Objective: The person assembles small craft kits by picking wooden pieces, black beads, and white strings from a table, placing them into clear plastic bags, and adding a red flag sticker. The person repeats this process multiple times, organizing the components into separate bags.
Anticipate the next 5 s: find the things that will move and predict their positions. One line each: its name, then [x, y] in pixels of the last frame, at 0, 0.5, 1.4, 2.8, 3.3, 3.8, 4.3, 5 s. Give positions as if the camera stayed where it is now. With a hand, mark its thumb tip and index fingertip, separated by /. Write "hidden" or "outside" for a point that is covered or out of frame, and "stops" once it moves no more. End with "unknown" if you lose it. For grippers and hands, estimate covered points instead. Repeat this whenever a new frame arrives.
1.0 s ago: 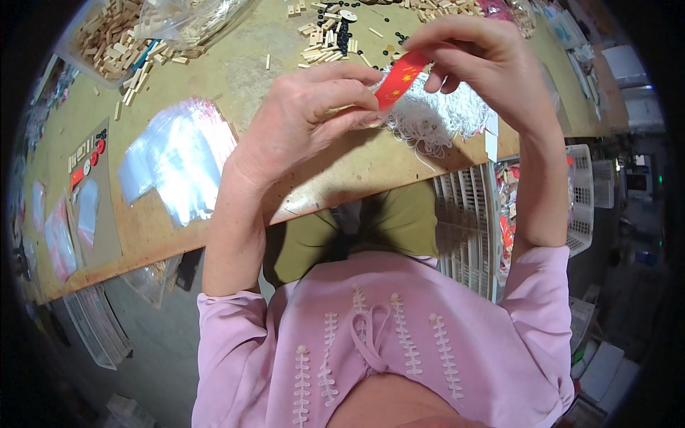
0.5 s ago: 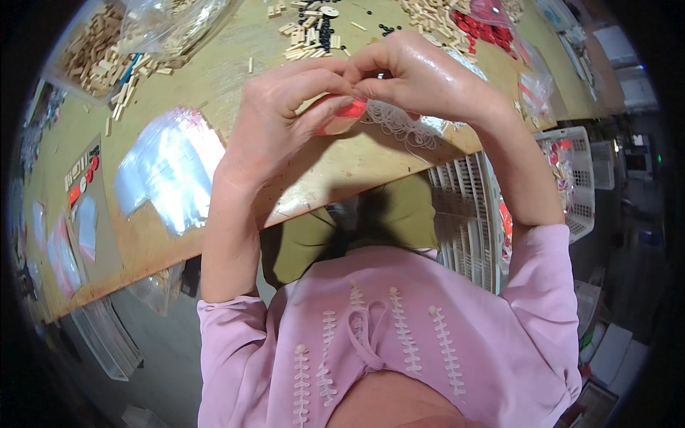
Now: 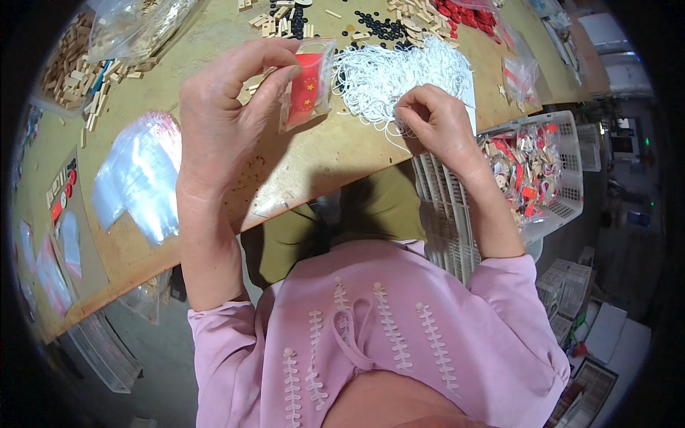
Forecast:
red flag sticker: [306, 83] [307, 87] [347, 100] [347, 118] [328, 106] [348, 117] [344, 126] [346, 146]
clear zip bag with wooden kit pieces: [306, 86] [308, 88] [343, 109] [344, 113] [328, 106] [349, 115] [345, 116] [353, 132]
white string: [399, 129] [411, 120] [358, 94] [358, 92] [352, 108] [370, 115] [363, 118] [361, 136]
left hand: [286, 71]/[287, 62] [289, 78]/[292, 69] [337, 112]/[335, 92] [328, 108]/[333, 94] [315, 84]/[318, 62] [329, 98]/[335, 96] [324, 94]/[327, 99] [320, 118]/[315, 113]
right hand: [403, 111]/[403, 107] [421, 109]/[419, 106] [361, 119]/[351, 98] [384, 118]/[358, 98] [369, 95]/[363, 87] [374, 85]/[363, 79] [372, 81]/[364, 79] [360, 99]/[353, 98]

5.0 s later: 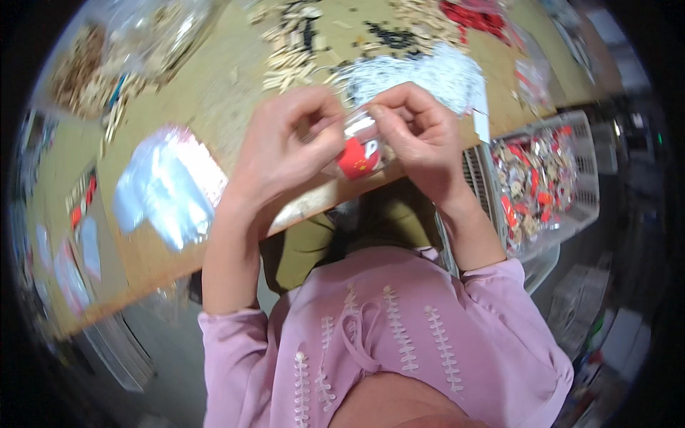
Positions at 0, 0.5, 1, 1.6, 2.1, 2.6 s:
red flag sticker: [355, 158] [481, 161] hidden hidden hidden hidden
clear zip bag with wooden kit pieces: [362, 144] [481, 153] hidden hidden hidden hidden
empty clear zip bag: hidden hidden hidden [202, 220] [290, 192] [300, 174]
left hand: [329, 132]/[324, 128] [309, 168]/[309, 161] [345, 186]/[339, 185] [195, 216]/[191, 222] [292, 208]/[280, 200] [293, 198]/[292, 186]
right hand: [366, 113]/[360, 111] [509, 138]/[506, 133] [510, 143]/[507, 135] [341, 191]/[329, 193] [310, 201]/[312, 208] [320, 193]/[331, 208]

